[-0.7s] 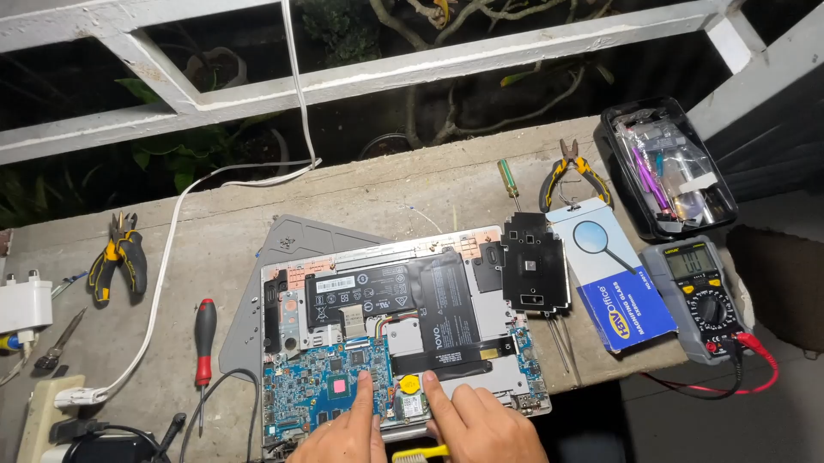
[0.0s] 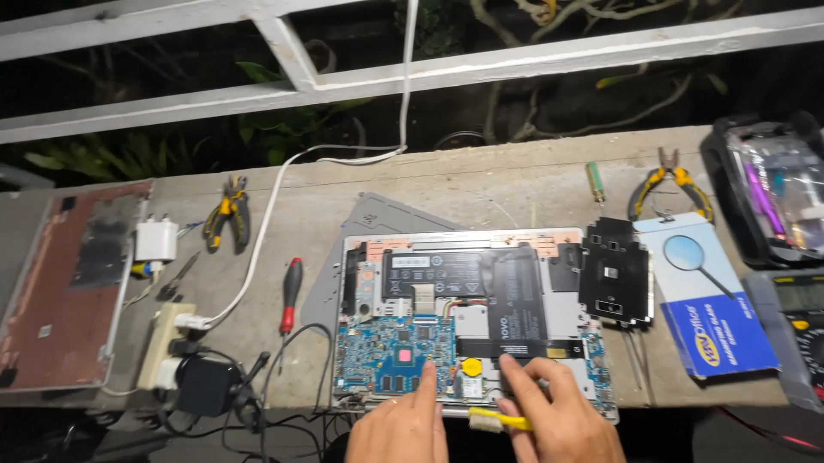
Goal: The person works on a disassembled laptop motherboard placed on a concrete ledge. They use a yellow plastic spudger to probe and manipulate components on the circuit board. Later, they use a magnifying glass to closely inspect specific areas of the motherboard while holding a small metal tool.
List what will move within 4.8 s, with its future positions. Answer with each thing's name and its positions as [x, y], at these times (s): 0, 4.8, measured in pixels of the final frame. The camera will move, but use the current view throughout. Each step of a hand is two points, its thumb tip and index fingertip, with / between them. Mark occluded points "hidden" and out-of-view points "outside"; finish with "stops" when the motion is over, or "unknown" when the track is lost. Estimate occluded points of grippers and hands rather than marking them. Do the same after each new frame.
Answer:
small yellow-handled brush: [502, 421] [494, 391]
right hand: [511, 407]/[506, 353] [480, 407]/[492, 346]

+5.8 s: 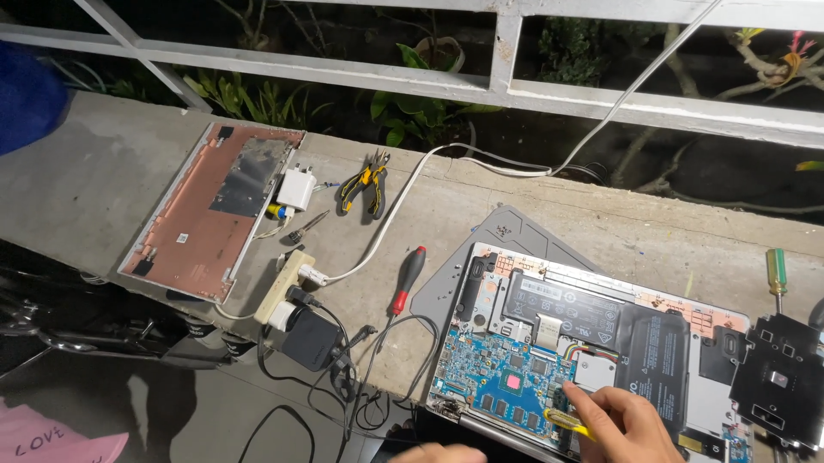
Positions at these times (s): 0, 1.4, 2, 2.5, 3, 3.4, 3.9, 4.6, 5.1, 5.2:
small yellow-handled brush: [572, 424] [568, 437] [558, 434] [549, 425] stops
right hand: [566, 387]/[585, 430] [567, 399]/[599, 429] [561, 396]/[603, 426] [542, 386]/[605, 417] [537, 393]/[589, 424] [538, 394]/[589, 425] [542, 373]/[596, 421] [542, 380]/[582, 428] [549, 378]/[600, 424] [550, 375]/[598, 424]

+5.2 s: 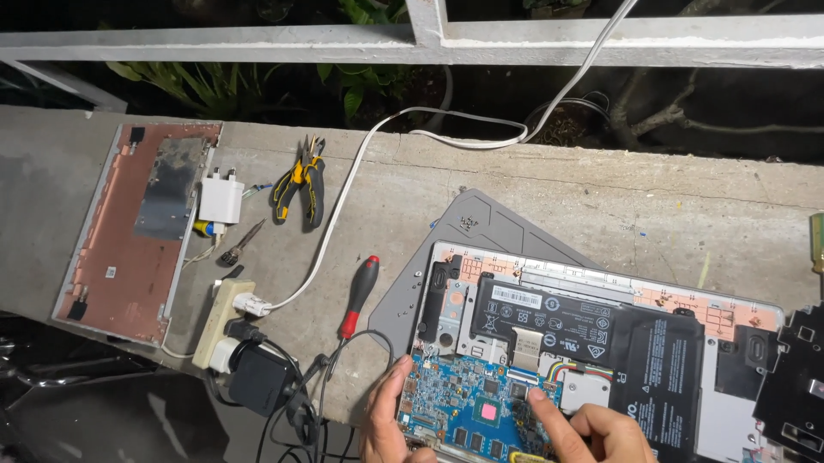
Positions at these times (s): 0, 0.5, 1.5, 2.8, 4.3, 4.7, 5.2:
small yellow-handled brush: [530, 458] outside outside outside outside outside outside
left hand: [415, 446]/[396, 370] outside/[397, 381] outside outside outside outside outside
right hand: [533, 392]/[588, 453] outside/[591, 401] outside/[530, 456] outside/[516, 458] outside outside/[524, 410] outside/[524, 396]

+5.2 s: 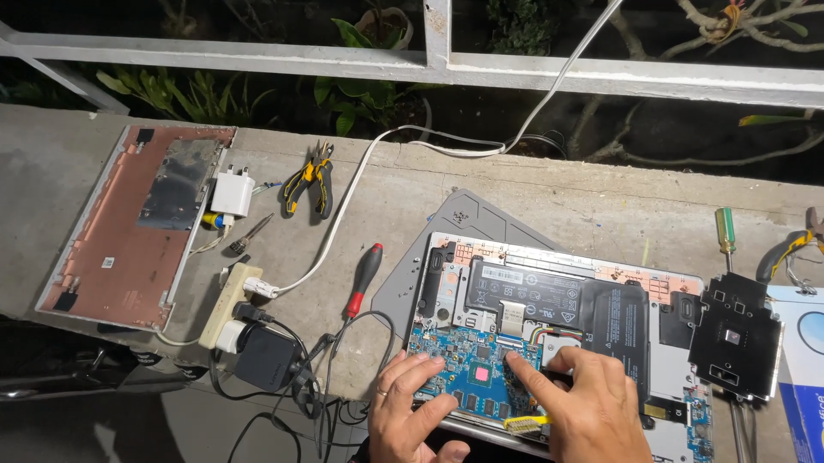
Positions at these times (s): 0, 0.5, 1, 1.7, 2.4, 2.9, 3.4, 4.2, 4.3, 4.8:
left hand: [461, 445]/[453, 407] [462, 443]/[455, 405] [466, 440]/[456, 405] [472, 433]/[460, 396] [464, 412]/[456, 399] [459, 407]/[455, 397] [466, 406]/[458, 396] [471, 427]/[459, 396] [471, 428]/[459, 397] [465, 433]/[454, 394]
right hand: [513, 421]/[512, 355] [555, 414]/[514, 353] [563, 410]/[516, 353] [526, 421]/[510, 350] [511, 354]/[564, 393] [510, 358]/[565, 396] [511, 354]/[565, 394] [535, 404]/[517, 352] [521, 411]/[518, 352] [500, 430]/[516, 350]

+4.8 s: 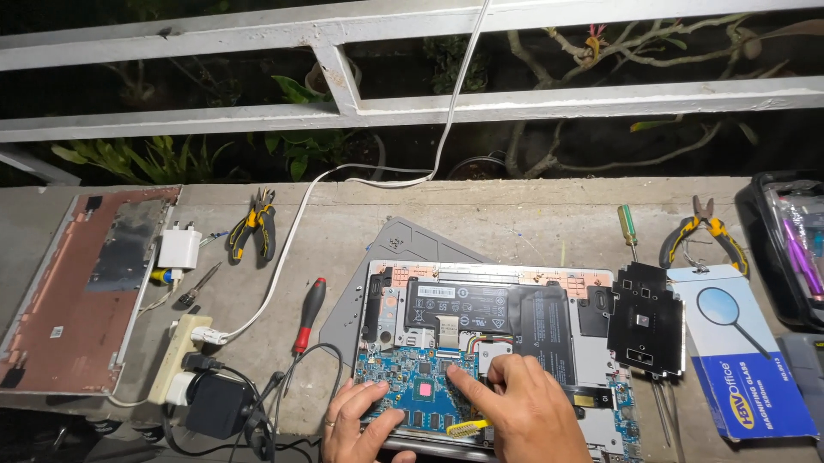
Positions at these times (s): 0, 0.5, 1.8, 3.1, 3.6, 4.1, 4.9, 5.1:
small yellow-handled brush: [471, 426] [489, 406] [463, 352] [473, 355] [548, 406] [540, 408] [582, 438] [583, 428]
left hand: [414, 448]/[405, 412] [415, 450]/[406, 411] [417, 454]/[406, 411] [417, 432]/[408, 411] [407, 420]/[407, 408] [405, 418]/[401, 407] [410, 428]/[401, 411] [415, 431]/[404, 410]
right hand: [442, 438]/[450, 359] [513, 385]/[481, 332] [508, 350]/[458, 305] [514, 357]/[472, 320] [589, 400]/[551, 346] [576, 390]/[553, 349] [611, 441]/[563, 390] [619, 439]/[563, 377]

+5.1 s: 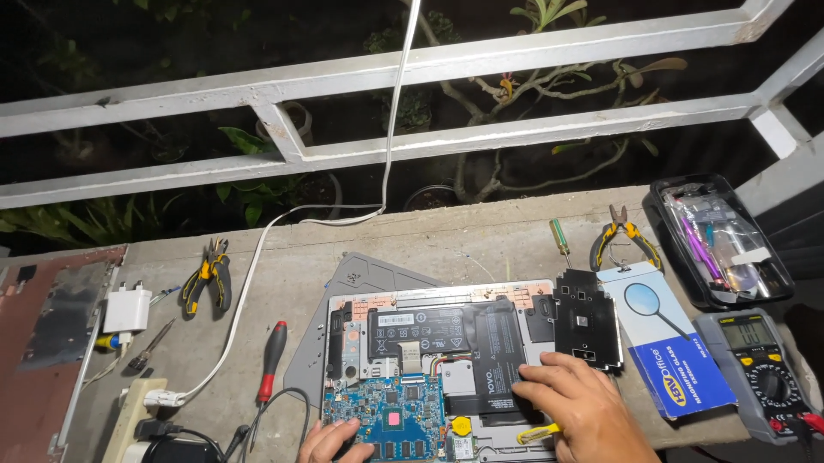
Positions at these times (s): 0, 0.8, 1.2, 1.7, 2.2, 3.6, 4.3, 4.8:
small yellow-handled brush: [542, 431] [499, 413] [476, 382] [465, 380] [469, 384] [505, 380] [501, 420] [508, 444]
left hand: outside/[375, 444] outside/[378, 441] [388, 462]/[377, 442] [387, 462]/[376, 443] outside/[376, 442] outside/[373, 442] outside/[373, 444] outside/[372, 448]
right hand: [575, 436]/[518, 384] [534, 400]/[494, 363] [517, 368]/[466, 333] [498, 367]/[462, 336] [502, 371]/[466, 341] [546, 383]/[492, 333] [542, 414]/[494, 358] [525, 429]/[502, 377]

